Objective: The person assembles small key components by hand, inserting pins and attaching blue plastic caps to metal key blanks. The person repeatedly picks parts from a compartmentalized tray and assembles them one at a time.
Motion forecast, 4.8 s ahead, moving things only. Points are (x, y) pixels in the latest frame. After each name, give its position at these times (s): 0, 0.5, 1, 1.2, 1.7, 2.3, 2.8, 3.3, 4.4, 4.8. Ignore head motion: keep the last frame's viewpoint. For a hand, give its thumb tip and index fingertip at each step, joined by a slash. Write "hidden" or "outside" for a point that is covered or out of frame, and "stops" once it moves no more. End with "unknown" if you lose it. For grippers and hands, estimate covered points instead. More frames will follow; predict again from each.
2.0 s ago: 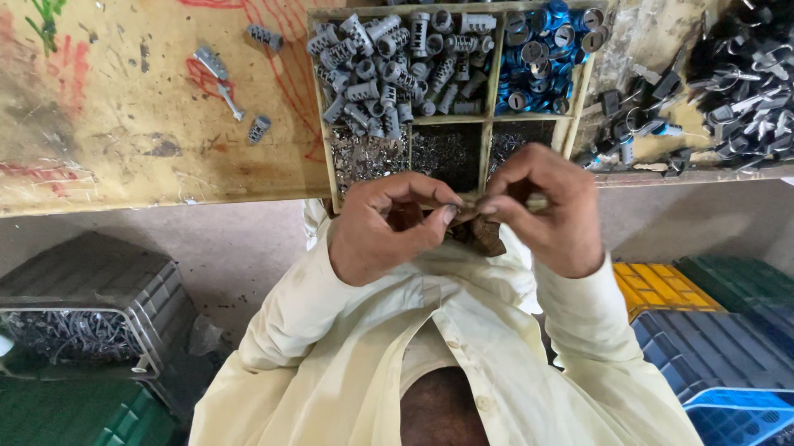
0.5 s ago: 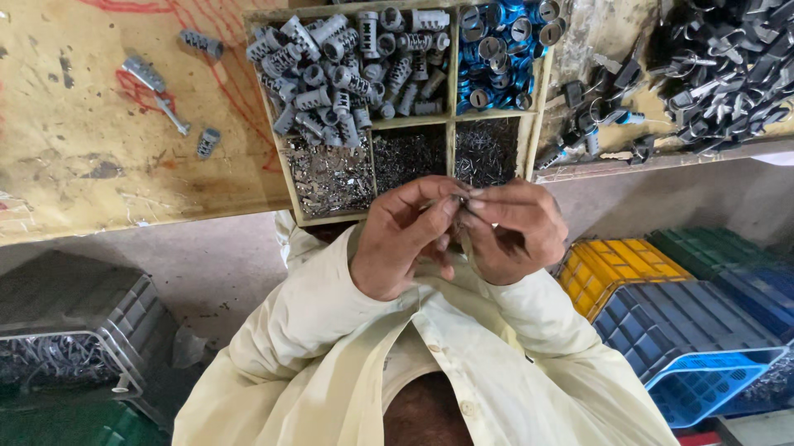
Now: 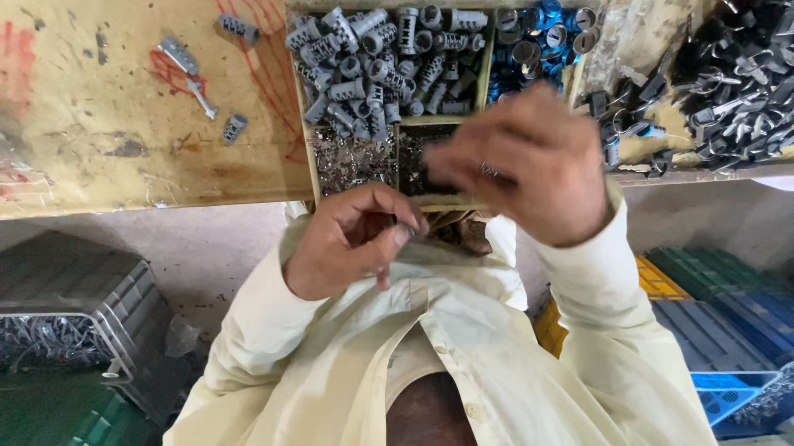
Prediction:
gray slotted lock cylinder: hidden (471, 214) (450, 220) (446, 218) (443, 211) (440, 221) (475, 190) (473, 198) (496, 213) (496, 209)
blue lock cap: hidden hidden hidden hidden hidden hidden (508, 171) (482, 199) (512, 216) (511, 212)
tiny metal lock plate: (411, 229) (452, 221) (442, 216) hidden hidden hidden hidden hidden hidden hidden
left hand: (404, 238)/(410, 225) (434, 229)/(431, 215) (438, 232)/(419, 218) (433, 231)/(417, 217) (435, 221)/(419, 210) (435, 234)/(450, 207) (469, 213)/(480, 169) (462, 211)/(478, 174) (496, 228)/(510, 201) (496, 224)/(509, 199)
right hand: (429, 177)/(429, 163) (471, 228)/(500, 201) (470, 219)/(465, 208) (466, 221)/(463, 210) (462, 217)/(458, 206) (461, 236)/(469, 232) (510, 177)/(534, 148) (497, 205)/(499, 192) (622, 149)/(656, 135) (630, 161)/(665, 157)

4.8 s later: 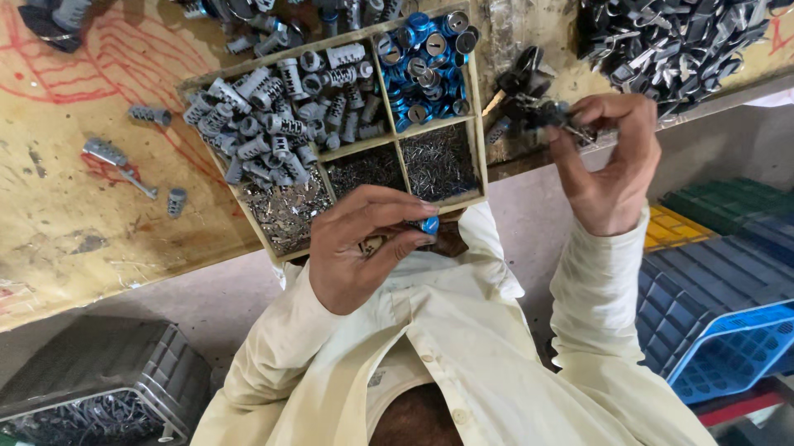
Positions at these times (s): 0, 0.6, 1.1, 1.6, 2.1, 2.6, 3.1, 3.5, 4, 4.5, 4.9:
gray slotted lock cylinder: (416, 224) (406, 238) (403, 268) (508, 48) stops
blue lock cap: (429, 224) (420, 238) (407, 269) hidden hidden hidden hidden hidden hidden hidden hidden
black-headed keys on a ring: (555, 118) (447, 207) (420, 280) hidden hidden hidden hidden hidden hidden hidden hidden
tiny metal lock plate: hidden hidden hidden hidden (301, 238) (272, 235) (368, 247) (394, 239) (389, 242) (373, 239) (408, 221)
left hand: (420, 238)/(423, 213) (410, 255)/(419, 229) (402, 279)/(396, 257) (301, 236)/(291, 227) (299, 243)/(283, 237) (269, 244)/(261, 231) (344, 264)/(347, 247) (370, 254)/(375, 229) (374, 260)/(372, 241) (361, 252)/(362, 237) (393, 229)/(413, 220)
right hand: (554, 137)/(583, 126) (451, 236)/(450, 233) (411, 276)/(417, 264) (438, 146)/(435, 140) (370, 217)/(365, 209) (374, 212)/(365, 211) (397, 239)/(401, 230) (414, 238)/(415, 231) (401, 241)/(412, 228) (435, 189)/(438, 181) (415, 219)/(433, 213)

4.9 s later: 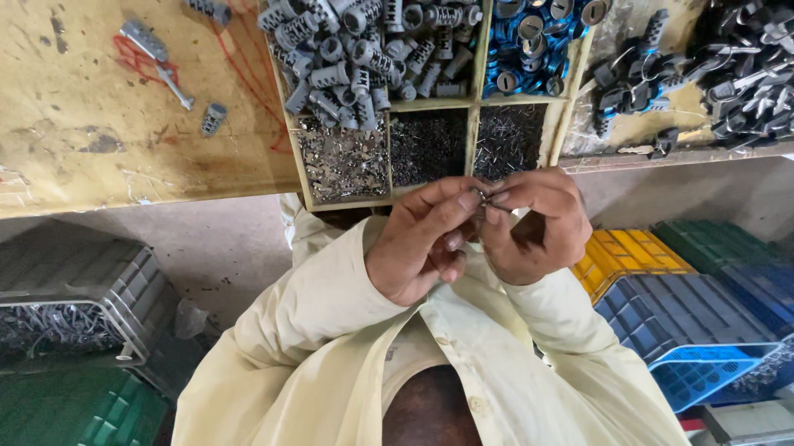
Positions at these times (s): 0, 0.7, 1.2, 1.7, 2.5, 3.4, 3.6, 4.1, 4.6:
gray slotted lock cylinder: hidden hidden hidden hidden (466, 215) (464, 201) (459, 240) (445, 203) (465, 199)
tiny metal lock plate: (481, 196) (465, 188) (394, 233) (380, 218) hidden hidden hidden hidden hidden
left hand: (460, 201)/(481, 196) (451, 192)/(472, 181) (389, 246)/(398, 235) (375, 227)/(384, 213) (430, 225)/(426, 214) (451, 220)/(446, 186) (443, 262)/(457, 218) (438, 228)/(449, 195) (453, 215)/(466, 179)
right hand: (494, 195)/(515, 193) (479, 191)/(495, 189) (406, 249)/(398, 235) (389, 219)/(385, 212) (479, 224)/(494, 202) (465, 201)/(481, 176) (448, 247)/(470, 249) (531, 100)/(541, 88) (495, 194)/(505, 174)

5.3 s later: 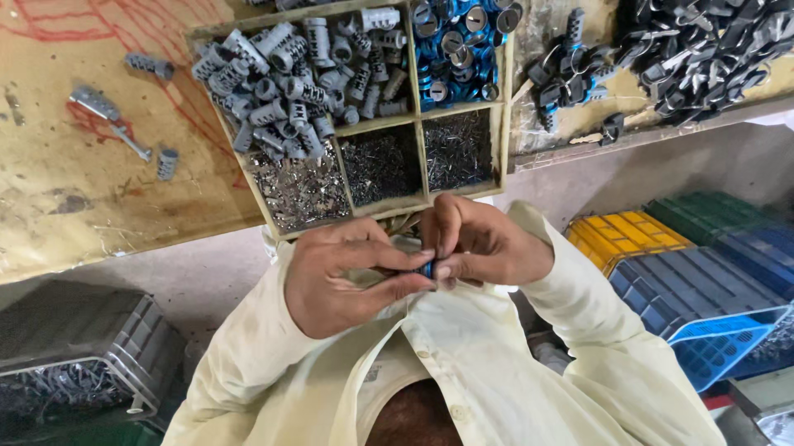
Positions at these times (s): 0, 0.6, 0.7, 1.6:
gray slotted lock cylinder: (416, 269) (430, 234) (427, 232) (411, 246)
blue lock cap: (429, 269) (447, 236) (444, 235) (427, 246)
black-headed keys on a ring: hidden (586, 104) (641, 132) (448, 249)
left hand: (418, 295)/(418, 263) (440, 249)/(445, 218) (435, 248)/(443, 216) (417, 265)/(422, 242)
right hand: (445, 271)/(455, 251) (580, 118)/(598, 102) (612, 147)/(666, 124) (445, 259)/(456, 243)

